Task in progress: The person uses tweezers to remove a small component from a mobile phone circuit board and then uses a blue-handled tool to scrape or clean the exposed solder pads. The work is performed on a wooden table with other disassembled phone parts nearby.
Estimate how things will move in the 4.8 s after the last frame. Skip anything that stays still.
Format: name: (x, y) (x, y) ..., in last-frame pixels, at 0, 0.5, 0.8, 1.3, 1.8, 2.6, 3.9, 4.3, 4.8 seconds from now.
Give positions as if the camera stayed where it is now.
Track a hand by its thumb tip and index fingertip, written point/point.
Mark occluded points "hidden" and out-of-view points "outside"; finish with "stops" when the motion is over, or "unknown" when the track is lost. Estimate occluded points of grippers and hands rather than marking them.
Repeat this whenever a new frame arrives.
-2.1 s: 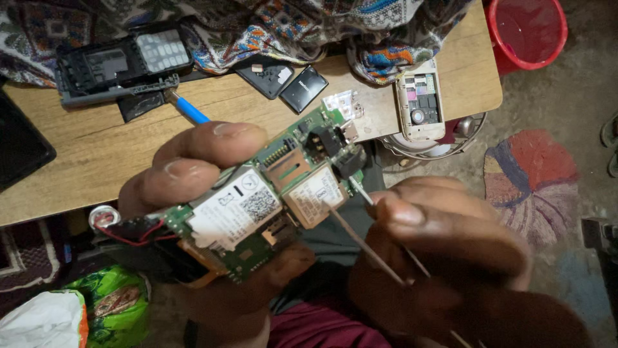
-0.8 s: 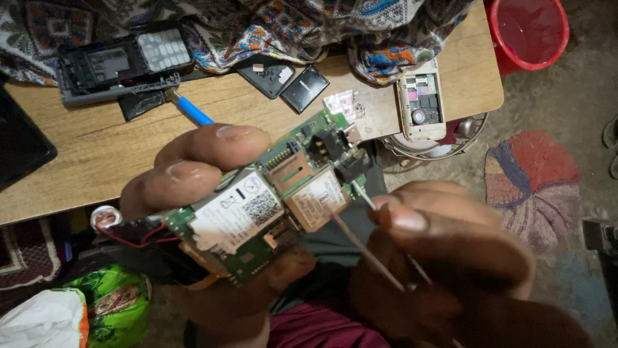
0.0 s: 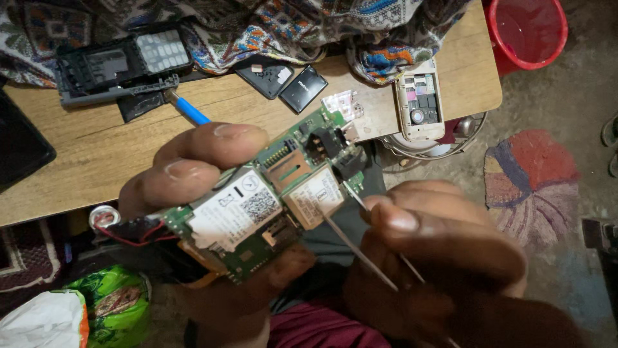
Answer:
green phone circuit board: (245, 205) (247, 203) (246, 202) (217, 126) (175, 121) (202, 131) (206, 121) (214, 128) (216, 128)
metal tweezers: (410, 286) (416, 278) (421, 283) (524, 227) (337, 251) (356, 193) (411, 168) (395, 160) (325, 195)
blue-handled tool: (201, 119) (201, 119) (201, 119) (201, 119) (201, 119) (289, 107) (359, 91) (341, 82) (340, 84)
left hand: (316, 255)/(200, 181) (316, 258)/(198, 173) (308, 256)/(190, 166) (257, 142)/(228, 99) (217, 136)/(183, 87) (234, 145)/(199, 109) (227, 138)/(182, 95) (243, 145)/(217, 112) (250, 148)/(212, 97)
right hand: (402, 273)/(403, 196) (430, 285)/(422, 212) (412, 261)/(419, 207) (501, 170)/(523, 170) (311, 194)/(298, 190) (325, 156)/(333, 139) (375, 128)/(388, 120) (373, 120)/(380, 118) (300, 170)/(308, 168)

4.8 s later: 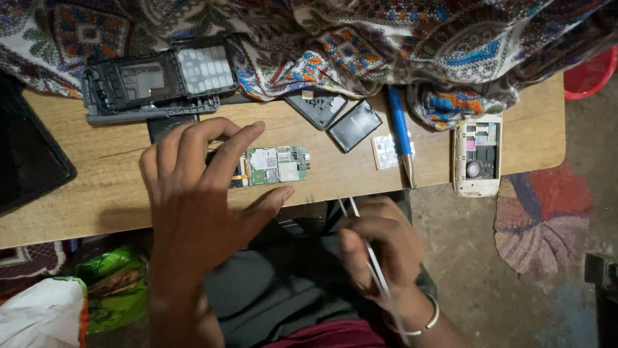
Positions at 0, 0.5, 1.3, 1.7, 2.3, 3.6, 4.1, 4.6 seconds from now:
metal tweezers: (373, 263) (358, 220) (368, 205) (361, 205) stops
left hand: (291, 191)/(256, 132) (289, 185)/(260, 141) (285, 189)/(276, 153) stops
right hand: (348, 230)/(354, 225) (341, 199)/(353, 189) (338, 192)/(343, 176) (327, 193)/(338, 178) (325, 194)/(333, 183) stops

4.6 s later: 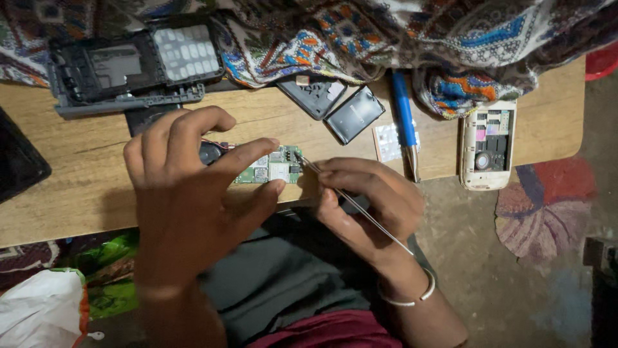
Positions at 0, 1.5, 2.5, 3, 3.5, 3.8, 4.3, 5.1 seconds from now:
left hand: (277, 189)/(266, 150) (280, 188)/(268, 150) (257, 188)/(278, 149) (293, 192)/(275, 145) stops
right hand: (319, 189)/(329, 176) (324, 191)/(335, 174) (324, 200)/(332, 183) stops

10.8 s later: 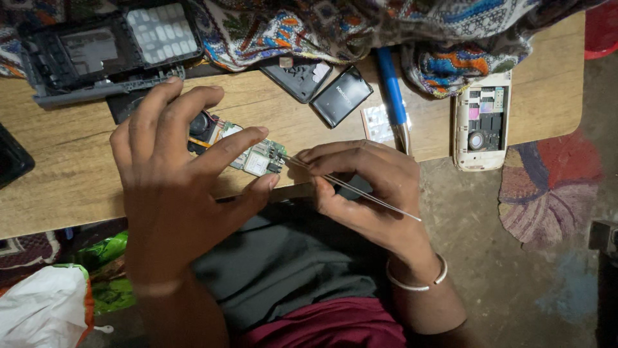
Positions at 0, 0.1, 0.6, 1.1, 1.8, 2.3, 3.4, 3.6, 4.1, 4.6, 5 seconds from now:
green phone circuit board: (235, 143) (235, 143) (235, 143) (234, 143) (234, 143) (234, 143) (234, 142) (235, 143) (235, 143) (234, 143) (222, 157)
left hand: (279, 180)/(259, 135) (280, 181)/(258, 134) (277, 184)/(259, 135) (275, 182)/(258, 138) (278, 183)/(259, 137) (277, 182)/(260, 138) (278, 183)/(259, 137) (275, 182)/(258, 138) (277, 180)/(258, 136) (280, 183)/(257, 137) (262, 171)/(234, 158)

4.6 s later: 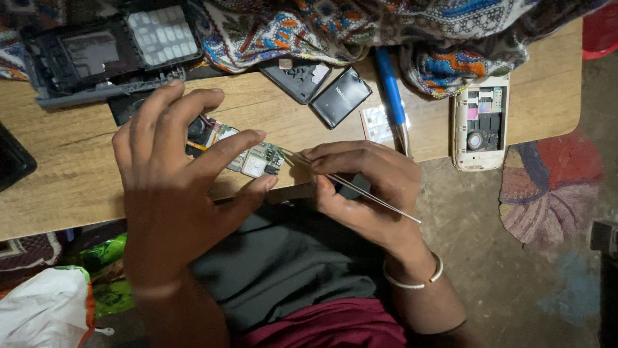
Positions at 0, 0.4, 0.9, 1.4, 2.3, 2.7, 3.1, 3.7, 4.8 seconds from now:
green phone circuit board: (233, 145) (221, 160) (238, 147) (240, 154) (233, 167) stops
metal tweezers: (351, 186) (349, 182) (349, 183) (353, 200) (352, 201) (353, 202) (335, 208) (320, 215) (316, 217)
left hand: (279, 185)/(255, 140) (260, 173)/(232, 160) (279, 185)/(259, 156) (281, 182)/(256, 136) (284, 179)/(244, 133) (281, 177)/(240, 134) (270, 172)/(236, 136) (266, 176)/(233, 140) (258, 173)/(239, 137)
right hand: (311, 178)/(320, 164) (315, 173)/(326, 161) (314, 174)/(326, 162) (313, 189)/(328, 183) (314, 187)/(333, 183) (312, 193)/(331, 188) (308, 191)/(322, 191) (306, 201)/(313, 201) (301, 203)/(308, 204)

